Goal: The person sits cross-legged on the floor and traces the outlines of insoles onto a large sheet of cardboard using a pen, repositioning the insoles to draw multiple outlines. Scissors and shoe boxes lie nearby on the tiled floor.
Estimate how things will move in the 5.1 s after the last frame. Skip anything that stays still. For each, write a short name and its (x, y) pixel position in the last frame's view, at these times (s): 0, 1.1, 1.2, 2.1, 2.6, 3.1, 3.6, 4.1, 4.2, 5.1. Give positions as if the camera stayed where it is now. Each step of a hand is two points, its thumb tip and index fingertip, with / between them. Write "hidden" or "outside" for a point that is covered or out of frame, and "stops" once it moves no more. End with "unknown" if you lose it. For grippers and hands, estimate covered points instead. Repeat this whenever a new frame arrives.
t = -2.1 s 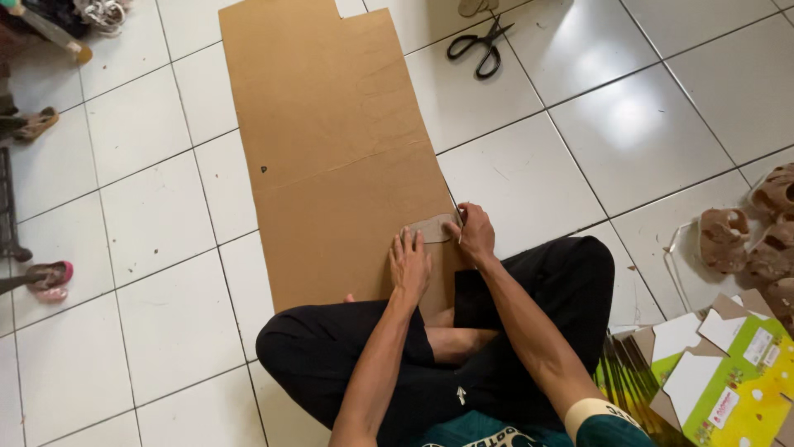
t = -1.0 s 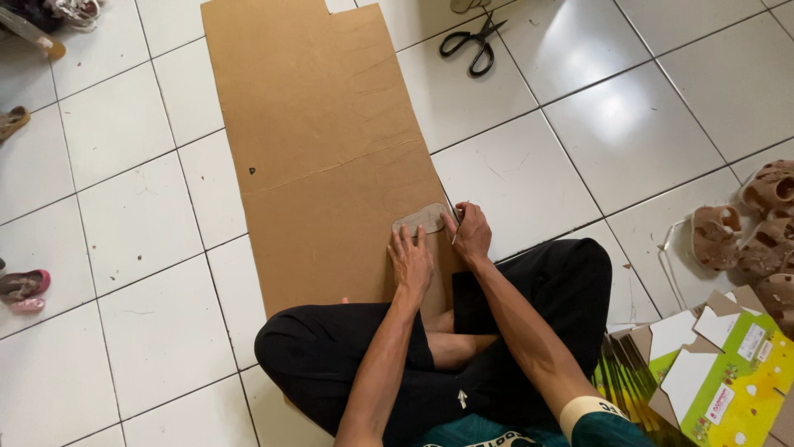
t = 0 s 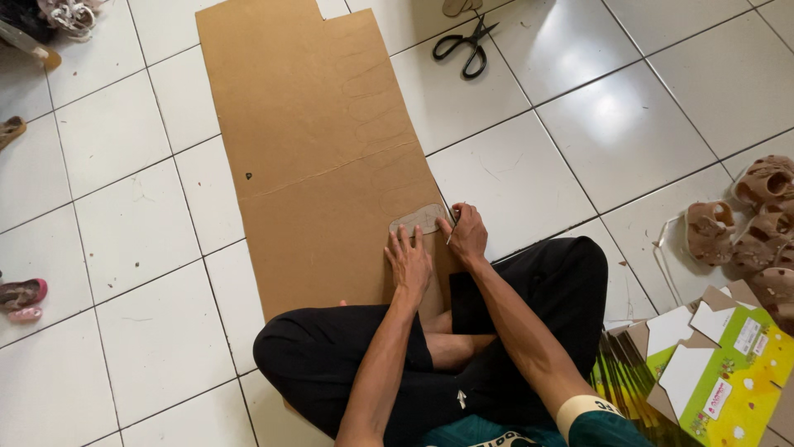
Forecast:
grey insole template: (417, 221) (416, 221) (416, 221) (417, 221) (407, 226) (402, 225) (401, 225) (420, 220) stops
thin pen: (452, 230) (451, 230) (451, 230) (470, 209) (417, 202) (410, 197) (405, 201) (437, 194) (442, 198) (453, 200)
left hand: (427, 250)/(417, 222) (429, 253)/(417, 223) (428, 254)/(417, 224) (433, 248)/(427, 215) (433, 244)/(421, 215) (431, 241)/(424, 215) (431, 242)/(418, 214) (419, 223)/(431, 211) (416, 221)/(433, 213) (412, 224)/(430, 222)
right hand: (433, 212)/(453, 199) (432, 212)/(453, 199) (433, 212)/(453, 198) (459, 193)/(459, 185) (397, 206)/(400, 202) (389, 210)/(391, 206) (388, 212)/(390, 208) (427, 195)/(429, 197) (431, 198)/(434, 198) (410, 236)/(398, 227)

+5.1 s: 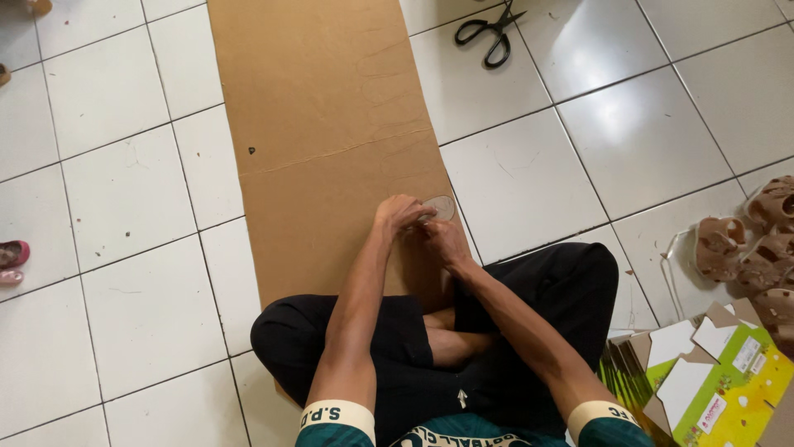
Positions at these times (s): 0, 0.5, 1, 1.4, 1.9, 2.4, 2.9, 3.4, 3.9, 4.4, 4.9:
grey insole template: (432, 210) (435, 210) (408, 219) (408, 218) (424, 212) (415, 217) (390, 252) (436, 247) (429, 242) stops
thin pen: (466, 193) (473, 195) (414, 214) (410, 212) (441, 213) (472, 213) (503, 214) (494, 225) (469, 241) stops
left hand: (418, 214)/(437, 214) (434, 210)/(435, 205) (450, 225)/(442, 209) (449, 229)/(440, 212) (447, 230)/(438, 208) (450, 225)/(440, 202) (435, 257)/(418, 240) (410, 246)/(395, 228) (442, 283)/(435, 250) stops
right hand: (418, 227)/(406, 217) (446, 198)/(450, 194) (401, 224)/(401, 221) (398, 227)/(401, 226) (384, 214)/(390, 215) (415, 194)/(418, 196) (485, 199)/(479, 194) (477, 205)/(475, 205) (446, 239)/(470, 215) stops

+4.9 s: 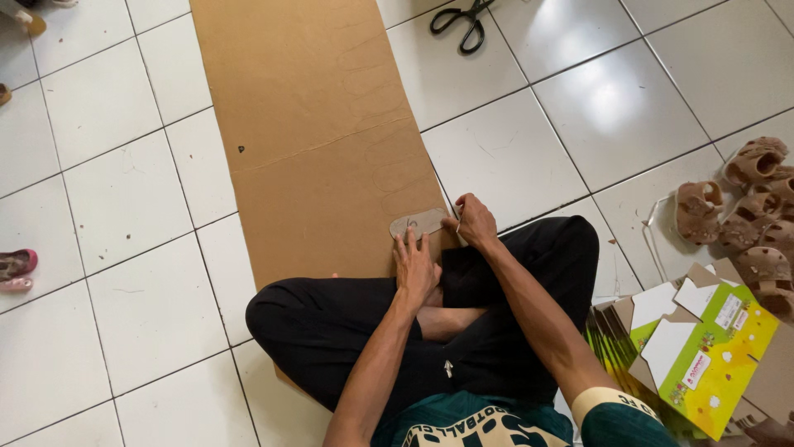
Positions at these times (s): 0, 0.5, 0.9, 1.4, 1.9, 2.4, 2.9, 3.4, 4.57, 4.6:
thin pen: (458, 222) (458, 221) (458, 221) (458, 221) (458, 220) (464, 205) (468, 189) (419, 196) (442, 199) (443, 200)
left hand: (436, 267)/(424, 232) (437, 268)/(425, 233) (436, 268)/(425, 233) (437, 269)/(424, 233) (436, 267)/(424, 232) (434, 257)/(429, 222) (433, 253)/(435, 218) (441, 253)/(430, 218) (424, 224)/(436, 221) (424, 224)/(438, 221)
right hand: (434, 218)/(455, 198) (438, 215)/(459, 195) (437, 215)/(458, 195) (438, 216)/(459, 196) (436, 213)/(459, 192) (446, 199)/(462, 187) (447, 183)/(448, 182) (396, 202)/(400, 197) (434, 202)/(439, 198) (436, 202)/(441, 198)

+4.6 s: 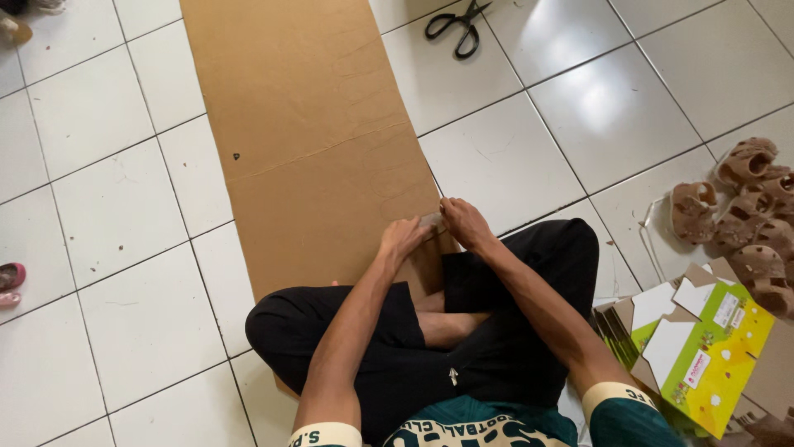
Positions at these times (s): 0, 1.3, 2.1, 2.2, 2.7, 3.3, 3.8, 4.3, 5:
grey insole template: (429, 223) (425, 227) (401, 235) (401, 235) (423, 229) (414, 245) (358, 224) (371, 205) (382, 212)
thin pen: (442, 205) hidden hidden hidden hidden hidden (450, 217) (407, 187) (372, 125)
left hand: (422, 228)/(435, 225) (423, 227)/(429, 223) (442, 252)/(436, 235) (442, 259)/(434, 240) (443, 259)/(436, 243) (421, 250)/(423, 237) (356, 234)/(350, 227) (371, 215)/(364, 213) (378, 221)/(374, 219)
right hand: (434, 207)/(439, 203) (419, 237)/(425, 233) (393, 245)/(395, 239) (392, 245)/(393, 239) (375, 234)/(381, 230) (447, 197)/(450, 195) (435, 213)/(438, 193) (403, 198)/(400, 169) (364, 133)/(361, 95)

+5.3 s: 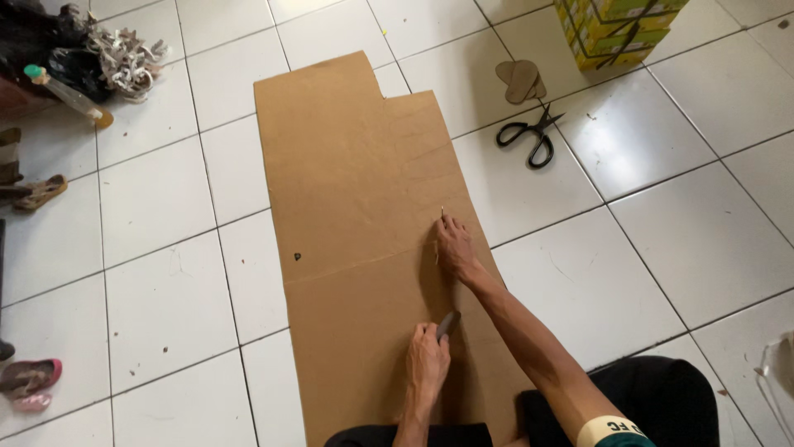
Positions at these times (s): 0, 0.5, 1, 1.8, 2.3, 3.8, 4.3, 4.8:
grey insole template: (445, 325) (444, 321) (445, 330) (421, 333) (433, 339) (422, 357) stops
thin pen: (440, 230) (423, 187) (415, 162) (553, 336) (514, 364) (515, 261) (517, 261) (515, 254)
left hand: (443, 334)/(437, 332) (438, 341)/(428, 329) (440, 342)/(431, 335) (416, 338)/(409, 329) (428, 343)/(420, 332) (400, 121)/(404, 105) (407, 134)/(413, 126) (407, 175)/(426, 158)
right hand: (435, 239)/(435, 213) (419, 208)/(419, 171) (413, 175)/(408, 140) (528, 323)/(538, 311) (501, 361)/(501, 340) (502, 253)/(508, 240) stops

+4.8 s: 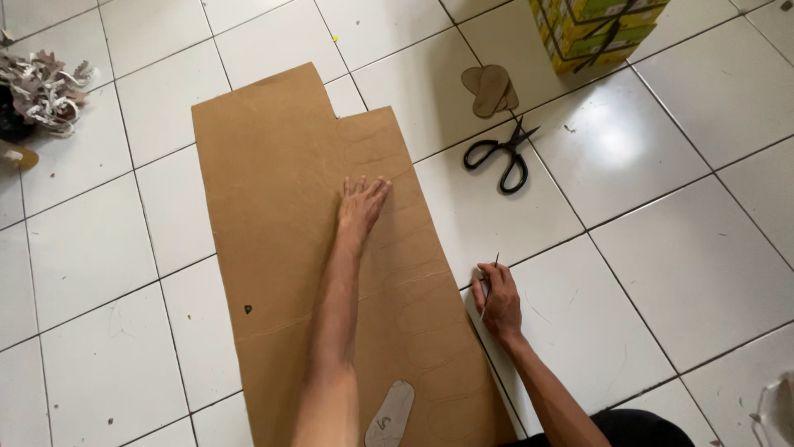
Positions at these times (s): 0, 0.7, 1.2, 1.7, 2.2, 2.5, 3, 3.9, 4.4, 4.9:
thin pen: (490, 286) (486, 281) (487, 281) (505, 341) (510, 366) (514, 371) (521, 383) (502, 407) (500, 407) (500, 387)
left hand: (371, 199)/(391, 178) (387, 249)/(412, 228) (396, 249)/(408, 230) (409, 307)/(426, 278) (416, 301)/(424, 280) (437, 346)/(451, 330) (435, 364)/(457, 340) (436, 366)/(459, 342) (434, 365)/(459, 343) (430, 369)/(457, 343)
right hand: (476, 280)/(482, 266) (474, 274)/(479, 262) (470, 276)/(477, 261) (485, 332)/(491, 315) (488, 359)/(497, 335) (493, 356)/(500, 336) (509, 357)/(506, 339) (478, 397)/(481, 388) (477, 398)/(479, 389) (500, 381)/(496, 370)

